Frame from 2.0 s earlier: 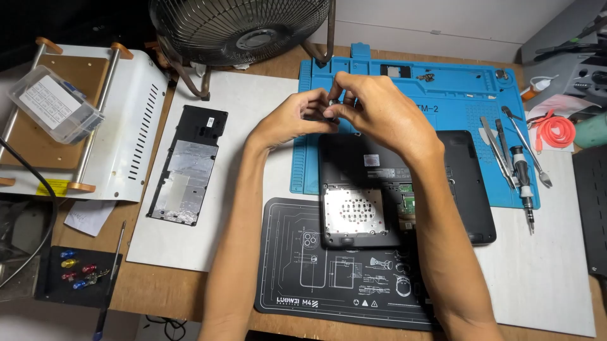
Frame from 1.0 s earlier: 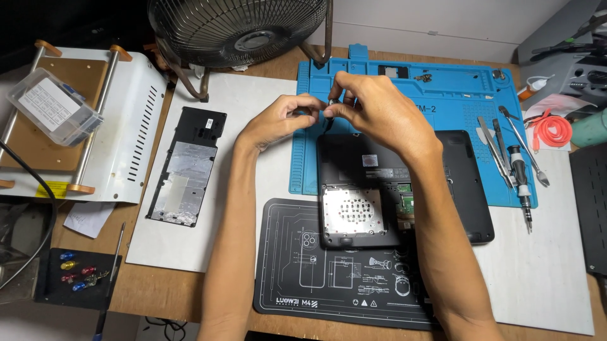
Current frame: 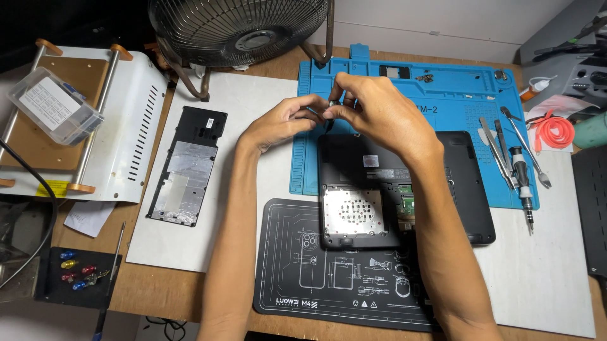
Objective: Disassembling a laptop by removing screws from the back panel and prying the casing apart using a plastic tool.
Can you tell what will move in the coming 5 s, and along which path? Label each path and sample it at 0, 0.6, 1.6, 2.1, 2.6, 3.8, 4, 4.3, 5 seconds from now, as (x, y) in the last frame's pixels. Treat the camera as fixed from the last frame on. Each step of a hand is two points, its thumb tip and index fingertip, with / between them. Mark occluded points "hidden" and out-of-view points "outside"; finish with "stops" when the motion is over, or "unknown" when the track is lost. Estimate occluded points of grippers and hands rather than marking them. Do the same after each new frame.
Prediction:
black precision screwdriver: (330, 116) (331, 115) (362, 110) (410, 71) (404, 85) (394, 94) (347, 109) (351, 109) (335, 90)
left hand: (317, 126)/(333, 112) (332, 133)/(336, 118) (347, 120)/(347, 94) (333, 94)/(334, 90) (335, 101)/(335, 98) (336, 114)/(339, 104) (339, 119)/(346, 95) (345, 119)/(349, 110) (325, 101)/(329, 91)
right hand: (327, 113)/(335, 105) (330, 111)/(336, 100) (345, 123)/(356, 115) (395, 73)/(414, 74) (404, 91)/(404, 81) (388, 103)/(389, 96) (345, 118)/(350, 102) (348, 119)/(354, 108) (498, 167)/(506, 149)

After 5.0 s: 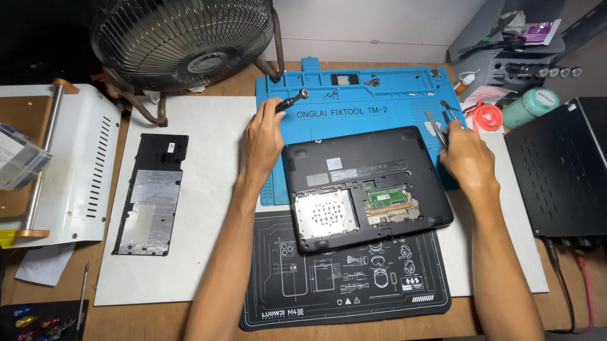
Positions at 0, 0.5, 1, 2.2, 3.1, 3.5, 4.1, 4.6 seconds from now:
black precision screwdriver: (289, 101) (265, 94) (270, 97) stops
metal tweezers: (436, 131) (387, 72) (343, 92) (371, 82) (359, 87) (372, 83) (366, 84) (359, 88)
left hand: (281, 112)/(284, 103) (266, 105)/(264, 95) (270, 106)/(267, 99) (271, 108)/(267, 101) stops
right hand: (446, 153)/(450, 137) (368, 82)/(373, 72) (341, 96)/(342, 90) (366, 86)/(370, 81) (354, 91)/(356, 88) (363, 86)/(367, 85) (357, 90)/(358, 85) (352, 94)/(353, 90)

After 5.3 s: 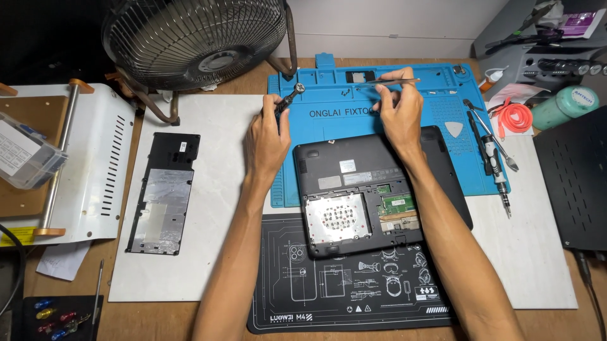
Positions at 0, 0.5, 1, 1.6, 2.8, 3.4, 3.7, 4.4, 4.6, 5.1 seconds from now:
black precision screwdriver: (287, 100) (290, 102) (290, 101) (303, 106) (294, 112) stops
metal tweezers: (389, 82) (388, 81) (387, 82) (385, 83) (381, 86) (378, 87) (390, 82) (386, 84) (401, 81) (388, 84)
left hand: (287, 111)/(283, 104) (289, 112)/(285, 105) (289, 112)/(286, 105) (301, 115)/(299, 106) (310, 115)/(305, 113) stops
right hand: (382, 86)/(384, 80) (377, 86)/(381, 79) (376, 87)/(379, 82) (372, 89)/(377, 84) (368, 90)/(370, 88) (365, 91)/(367, 86) (376, 85)/(377, 83) (372, 87)/(377, 87) (389, 80)/(391, 81) (374, 86)/(379, 84)

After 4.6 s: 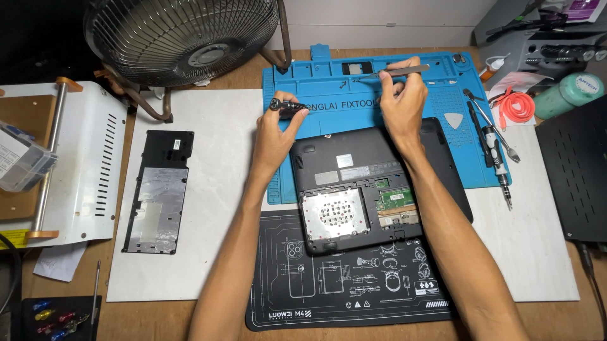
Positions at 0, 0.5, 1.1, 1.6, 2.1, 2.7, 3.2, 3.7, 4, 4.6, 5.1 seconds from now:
metal tweezers: (398, 72) (384, 75) (379, 79) (395, 73) (381, 77) (381, 77) (391, 74) (381, 78) (380, 78) (378, 78) (384, 75)
right hand: (385, 71)/(388, 72) (371, 77)/(376, 75) (365, 81)/(368, 82) (386, 74)/(390, 69) (368, 81)/(375, 76) (366, 80)/(372, 76) (378, 72)/(384, 73) (366, 79)/(373, 78) (364, 79)/(372, 79) (363, 82)/(369, 77) (372, 75)/(378, 77)

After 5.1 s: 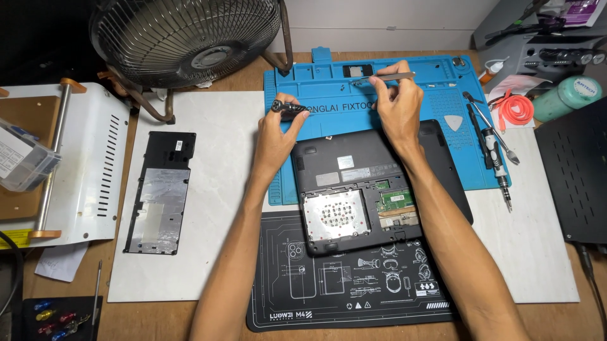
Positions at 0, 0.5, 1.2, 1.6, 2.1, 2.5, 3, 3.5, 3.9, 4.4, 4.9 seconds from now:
right hand: (373, 77)/(379, 79) (367, 80)/(373, 80) (365, 83)/(371, 80) (362, 83)/(370, 77) (361, 83)/(368, 83) (361, 82)/(367, 83) (359, 83)/(367, 83) (374, 75)/(381, 78) (378, 74)/(386, 75) (368, 80)/(375, 79) (365, 81)/(373, 80)

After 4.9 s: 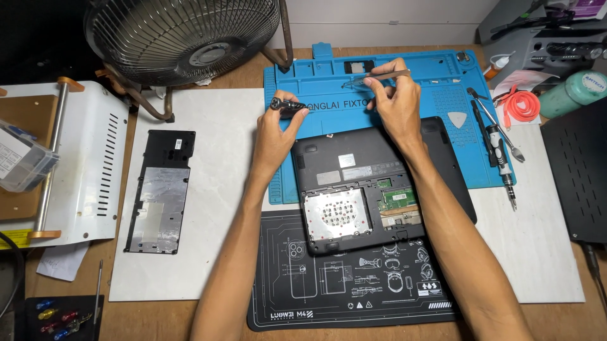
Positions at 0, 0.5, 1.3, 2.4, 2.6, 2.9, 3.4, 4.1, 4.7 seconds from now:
metal tweezers: (381, 77) (382, 76) (392, 73) (381, 76) (389, 74) (398, 71) (384, 75) (398, 69) (459, 50)
right hand: (366, 78)/(374, 77) (368, 77)/(375, 76) (380, 71)/(386, 72) (367, 76)/(372, 79) (375, 73)/(380, 75) (385, 68)/(390, 72) (369, 74)/(374, 77) (387, 67)/(389, 70) (461, 43)/(443, 48)

